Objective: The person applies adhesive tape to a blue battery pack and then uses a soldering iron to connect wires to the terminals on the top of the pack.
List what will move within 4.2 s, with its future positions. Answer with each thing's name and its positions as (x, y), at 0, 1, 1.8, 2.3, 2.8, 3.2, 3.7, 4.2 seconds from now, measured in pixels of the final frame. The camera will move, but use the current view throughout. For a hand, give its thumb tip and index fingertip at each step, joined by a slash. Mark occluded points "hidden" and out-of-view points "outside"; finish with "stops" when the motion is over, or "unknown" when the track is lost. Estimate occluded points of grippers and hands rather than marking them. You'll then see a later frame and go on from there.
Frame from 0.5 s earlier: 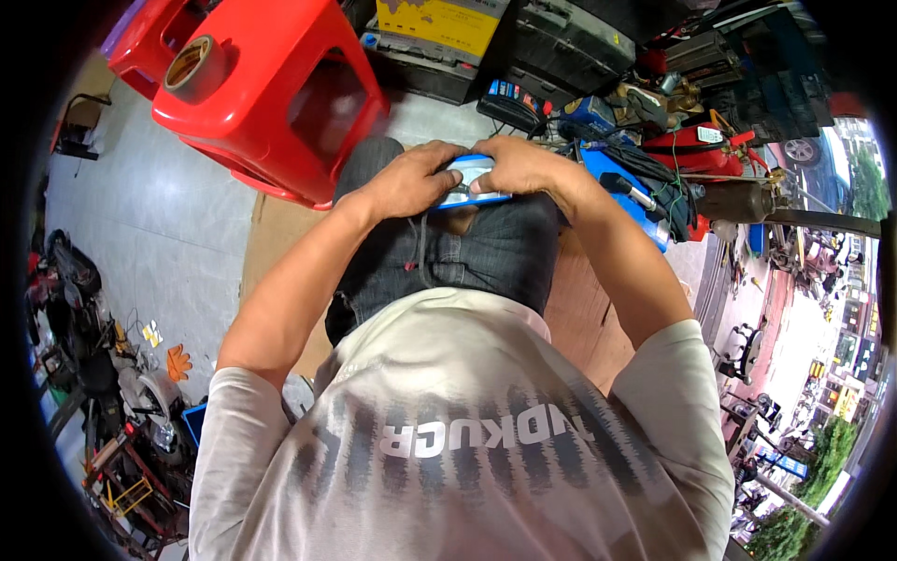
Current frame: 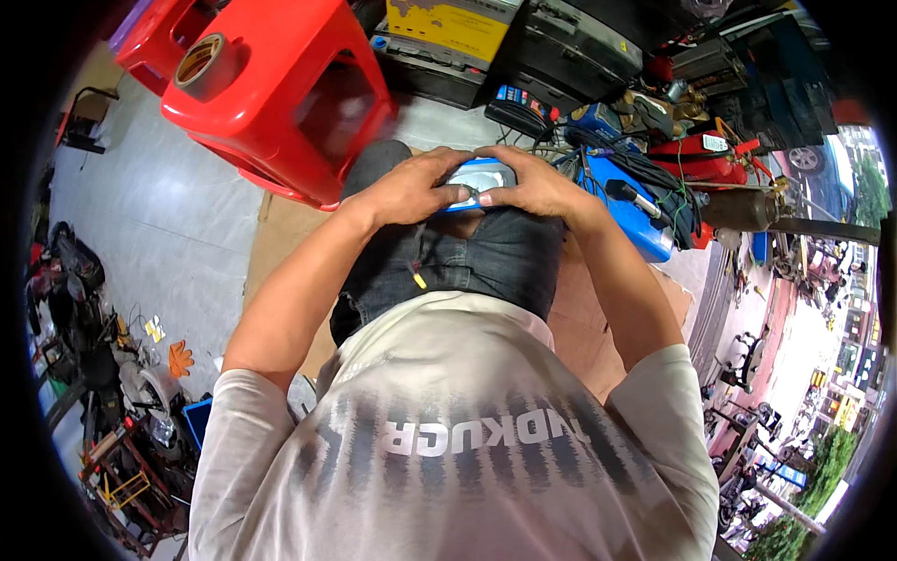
left hand: (464, 195)/(471, 158) (460, 188)/(470, 156) (461, 201)/(464, 165) (485, 192)/(471, 165) (498, 174)/(472, 170) (493, 176)/(470, 169) (489, 175)/(475, 164) (452, 192)/(442, 156)
right hand: (482, 202)/(478, 153) (300, 178)/(300, 150) (481, 211)/(492, 190) (502, 185)/(496, 187) (514, 174)/(496, 177) (509, 162)/(488, 183) (502, 121)/(492, 140) (494, 147)/(492, 148)

